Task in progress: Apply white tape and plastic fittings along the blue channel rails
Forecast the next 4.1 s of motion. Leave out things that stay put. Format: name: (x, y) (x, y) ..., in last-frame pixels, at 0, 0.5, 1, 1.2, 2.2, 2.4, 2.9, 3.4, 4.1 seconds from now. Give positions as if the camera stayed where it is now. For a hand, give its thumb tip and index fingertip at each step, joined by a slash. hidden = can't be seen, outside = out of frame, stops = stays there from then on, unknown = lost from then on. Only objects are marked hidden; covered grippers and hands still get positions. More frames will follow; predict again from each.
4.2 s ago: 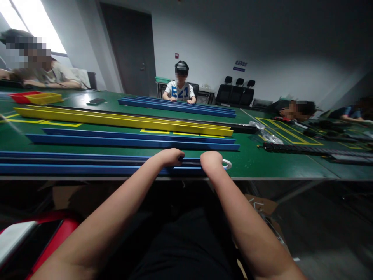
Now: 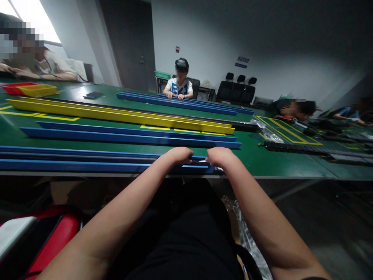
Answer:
white tape roll: (228, 161) (238, 161) (229, 159) (228, 158) (228, 159) (228, 160) (227, 158) stops
right hand: (206, 161)/(210, 159) (214, 162)/(217, 162) (213, 162)/(216, 160) (212, 162)/(215, 159) (212, 161)/(214, 156) (212, 162)/(214, 156) (213, 159)/(215, 157) (214, 152)/(217, 148) (211, 161)/(210, 156)

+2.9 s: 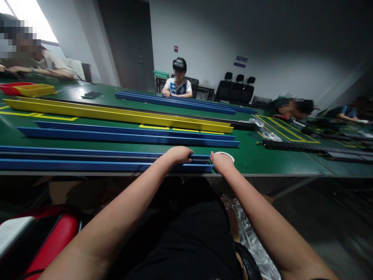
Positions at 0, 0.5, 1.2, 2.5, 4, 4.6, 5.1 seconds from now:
white tape roll: (225, 156) (225, 153) (223, 154) (223, 154) (220, 153) (213, 151) (212, 152)
left hand: (191, 161)/(190, 159) (191, 161)/(189, 158) (191, 161)/(189, 158) (206, 162)/(202, 158) stops
right hand: (211, 157)/(213, 155) (213, 150)/(216, 147) (209, 159)/(208, 154) (212, 160)/(209, 162) (215, 156)/(215, 152) (213, 156)/(211, 152) (214, 150)/(211, 151)

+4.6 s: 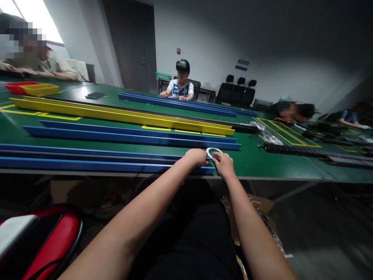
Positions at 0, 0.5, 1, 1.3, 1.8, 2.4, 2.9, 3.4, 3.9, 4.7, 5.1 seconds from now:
long blue channel rail: (100, 159) (99, 161) (99, 160) (97, 161) (95, 161) (113, 160) (129, 161) (128, 161) (141, 162) (156, 163) (155, 163)
left hand: (210, 164)/(204, 161) (209, 164)/(204, 161) (204, 162)/(203, 161) (193, 163)/(191, 158) (180, 169)/(174, 158) (198, 171)/(189, 160) (219, 170)/(209, 160) (181, 165)/(175, 158) (198, 168)/(188, 161) (198, 167)/(188, 158) (181, 157)/(173, 159)
right hand: (214, 159)/(213, 155) (216, 152)/(213, 153) (206, 152)/(205, 151) (205, 152)/(206, 155) (183, 155)/(188, 159) (200, 156)/(203, 161) (217, 156)/(219, 161) (181, 157)/(185, 158) (199, 155)/(200, 160) (203, 156)/(205, 159) (185, 154)/(187, 158)

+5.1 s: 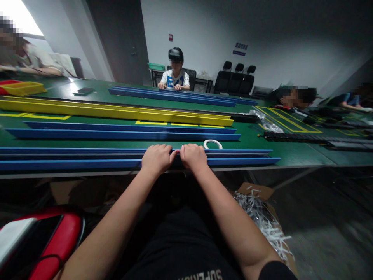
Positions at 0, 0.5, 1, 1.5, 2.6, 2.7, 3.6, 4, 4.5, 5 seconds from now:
long blue channel rail: (150, 159) (170, 158) (170, 157) (179, 158) (210, 158) (211, 158) (244, 158) (246, 159) (260, 158) (265, 159)
left hand: (177, 151)/(169, 153) (216, 152)/(204, 153) (197, 153)/(189, 153) (182, 148)/(176, 152) (176, 151)/(172, 153) (177, 151)/(173, 153) (219, 156)/(211, 155) (187, 152)/(182, 155) (203, 153)/(196, 154) (198, 156)/(195, 157)
right hand: (182, 148)/(184, 152) (218, 148)/(218, 153) (203, 149)/(205, 153) (189, 150)/(192, 153) (184, 149)/(188, 152) (186, 149)/(189, 153) (221, 150)/(222, 153) (193, 151)/(196, 154) (209, 151)/(210, 155) (209, 150)/(210, 154)

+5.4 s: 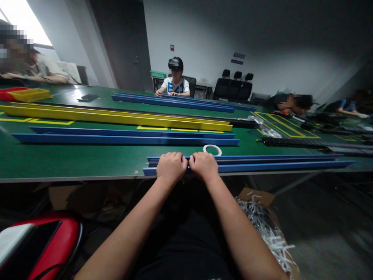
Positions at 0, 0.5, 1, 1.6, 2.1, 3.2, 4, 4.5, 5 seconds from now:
long blue channel rail: (263, 164) (272, 163) stops
left hand: (184, 158)/(181, 161) (199, 157)/(194, 160) (189, 162)/(184, 158) (179, 170)/(177, 155) (180, 171)/(178, 156) (176, 170)/(175, 160) (176, 169)/(174, 161) (167, 170)/(164, 162) (160, 165)/(163, 162)
right hand: (192, 157)/(195, 160) (204, 156)/(206, 159) (192, 159)/(192, 157) (183, 169)/(189, 155) (184, 169)/(190, 156) (185, 164)/(190, 156) (189, 162)/(190, 156) stops

